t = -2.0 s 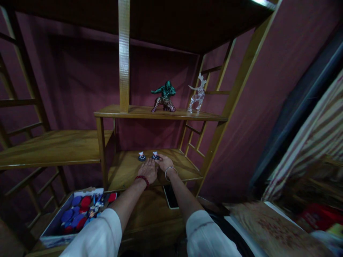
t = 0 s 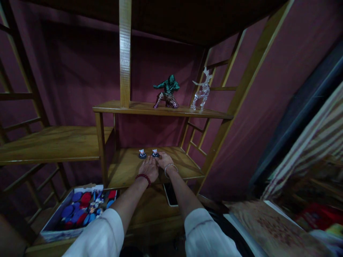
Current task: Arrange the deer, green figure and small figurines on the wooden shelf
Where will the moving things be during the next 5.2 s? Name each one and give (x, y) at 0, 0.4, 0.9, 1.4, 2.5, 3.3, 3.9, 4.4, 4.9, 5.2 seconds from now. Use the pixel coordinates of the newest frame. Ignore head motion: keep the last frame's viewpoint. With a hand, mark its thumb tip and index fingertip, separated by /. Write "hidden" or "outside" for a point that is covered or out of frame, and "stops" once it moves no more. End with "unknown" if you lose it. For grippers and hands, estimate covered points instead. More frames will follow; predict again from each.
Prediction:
left hand: (158, 165)/(154, 158) (157, 166)/(154, 159) (154, 174)/(158, 169) (147, 195)/(157, 186) (85, 225)/(93, 219) (91, 213)/(93, 220) (94, 205)/(99, 199) (100, 200)/(103, 194) (94, 198)/(97, 191) (92, 197)/(95, 191)
right hand: (156, 158)/(155, 153) (156, 158)/(156, 152) (160, 161)/(159, 157) (153, 175)/(151, 172) (100, 215)/(94, 214) (96, 218)/(94, 216) (96, 219)/(94, 221) stops

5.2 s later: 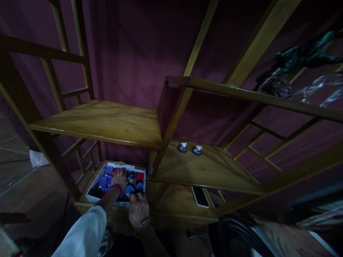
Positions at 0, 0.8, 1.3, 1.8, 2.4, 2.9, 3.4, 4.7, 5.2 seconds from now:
left hand: (124, 177)/(126, 172) (126, 173)/(125, 171) (126, 173)/(126, 170) (123, 174)/(124, 172) (125, 174)/(125, 172) (120, 182)/(123, 175) (119, 187)/(123, 182) (126, 192)/(130, 188) (124, 192)/(128, 188)
right hand: (133, 202)/(128, 201) (131, 204)/(128, 199) (131, 203)/(128, 199) (132, 203)/(128, 199) (132, 203)/(127, 199) (133, 202)/(128, 202) (132, 203)/(127, 201) (132, 201)/(130, 189) (132, 200)/(130, 189)

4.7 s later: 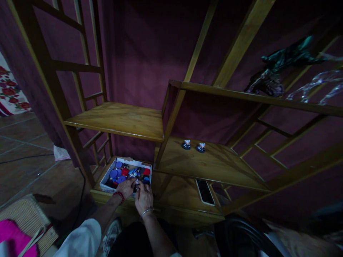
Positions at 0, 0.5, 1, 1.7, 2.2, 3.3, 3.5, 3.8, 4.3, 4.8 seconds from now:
left hand: (134, 184)/(137, 181) (133, 184)/(136, 181) (133, 183)/(136, 180) (133, 184)/(137, 180) (134, 186)/(138, 181) (135, 181)/(137, 182) (135, 181)/(136, 182) (133, 182)/(135, 178) (131, 181)/(133, 174) (129, 176)/(130, 173)

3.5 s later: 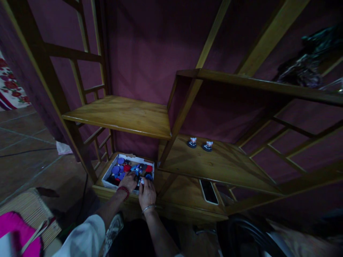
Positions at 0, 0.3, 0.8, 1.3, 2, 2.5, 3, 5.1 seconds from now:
left hand: (137, 178)/(138, 179) (135, 179)/(137, 174) (133, 178)/(135, 171) (131, 172)/(132, 170) (134, 176)/(138, 174) (130, 173)/(132, 170) (130, 174)/(133, 174) unknown

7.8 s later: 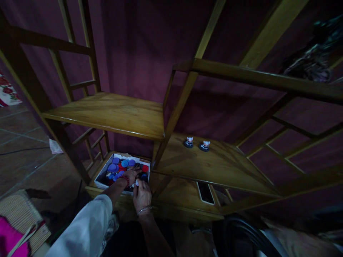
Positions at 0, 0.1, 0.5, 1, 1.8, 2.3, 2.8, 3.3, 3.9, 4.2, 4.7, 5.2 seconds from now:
small white cat figurine on a dark round base: (136, 183) (136, 183) (136, 183) (136, 183) (135, 183) (135, 182) (135, 183) (136, 183) (140, 183) (138, 185) (137, 191) (139, 202)
right hand: (138, 186)/(136, 180) (138, 185)/(136, 179) (138, 185)/(136, 180) (138, 185)/(136, 180) (137, 185)/(136, 179) (137, 185)/(136, 179) (137, 186)/(136, 180) (137, 186)/(136, 180) (140, 185)/(140, 179) (139, 187)/(140, 180) (142, 190)/(142, 182) (144, 202)/(144, 190)

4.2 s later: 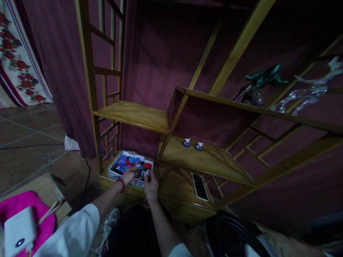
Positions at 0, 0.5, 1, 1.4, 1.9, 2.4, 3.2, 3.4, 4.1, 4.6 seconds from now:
small white cat figurine on a dark round base: (145, 173) (146, 175) (150, 176) (155, 177) (158, 177) (164, 179) (165, 182) (166, 183) (169, 188) (169, 189)
left hand: (138, 174)/(141, 168) (141, 178)/(144, 169) (144, 180)/(147, 169) (149, 182)/(152, 171) (152, 183)/(155, 172) (159, 181)/(162, 174) (159, 182)/(162, 178) (161, 184)/(165, 179) (164, 189)/(168, 185) (164, 192)/(168, 185)
right hand: (147, 174)/(147, 170) (150, 175)/(150, 170) (154, 177)/(153, 171) (158, 179)/(157, 172) (162, 180)/(161, 171) (170, 182)/(167, 173) (169, 185)/(167, 176) (169, 187)/(169, 177) (173, 191)/(171, 181) (173, 193)/(171, 183)

